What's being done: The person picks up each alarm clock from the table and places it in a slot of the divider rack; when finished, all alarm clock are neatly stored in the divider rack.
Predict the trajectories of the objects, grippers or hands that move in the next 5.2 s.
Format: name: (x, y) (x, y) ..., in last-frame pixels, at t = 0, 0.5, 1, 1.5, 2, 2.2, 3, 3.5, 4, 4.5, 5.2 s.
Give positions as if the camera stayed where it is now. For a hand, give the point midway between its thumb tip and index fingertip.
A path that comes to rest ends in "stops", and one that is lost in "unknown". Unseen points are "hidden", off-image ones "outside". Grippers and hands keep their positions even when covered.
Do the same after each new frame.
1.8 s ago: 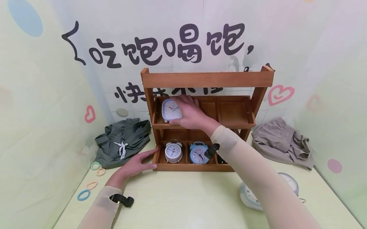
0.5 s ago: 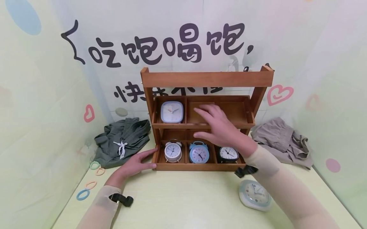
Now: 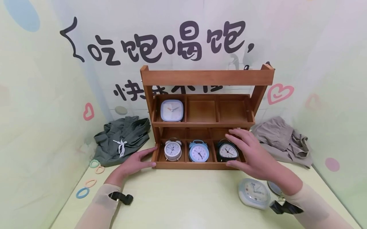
oval pale blue and white alarm clock: (255, 193) (255, 193) (255, 193) (254, 192) (250, 192) (249, 191) (244, 186) (235, 172) (223, 146) (210, 117) (202, 110)
right hand: (226, 151) (243, 168) (249, 186) (250, 193) (247, 194) (245, 194) (240, 187) (232, 174) (220, 149) (207, 119) (198, 110)

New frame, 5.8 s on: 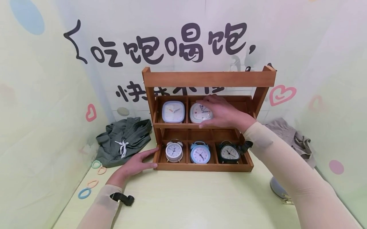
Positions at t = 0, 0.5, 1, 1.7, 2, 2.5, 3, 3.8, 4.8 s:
round gray alarm clock with gold stand: (280, 187) (280, 187) (280, 187) (280, 187) (280, 187) (280, 187) (284, 184) (282, 183) (274, 166)
right hand: (197, 114) (199, 115) (221, 131) (260, 158) (266, 168) (278, 179) (283, 183) (281, 181) (272, 166)

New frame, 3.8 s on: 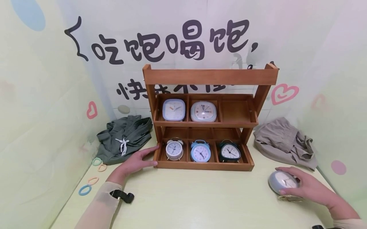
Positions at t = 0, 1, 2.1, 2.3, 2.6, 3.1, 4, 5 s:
round gray alarm clock with gold stand: (283, 183) (276, 166) (249, 108) (243, 106) (239, 106) (236, 107) stops
right hand: (282, 181) (274, 166) (244, 109) (239, 107) (236, 105) (232, 104) (231, 104) (232, 106)

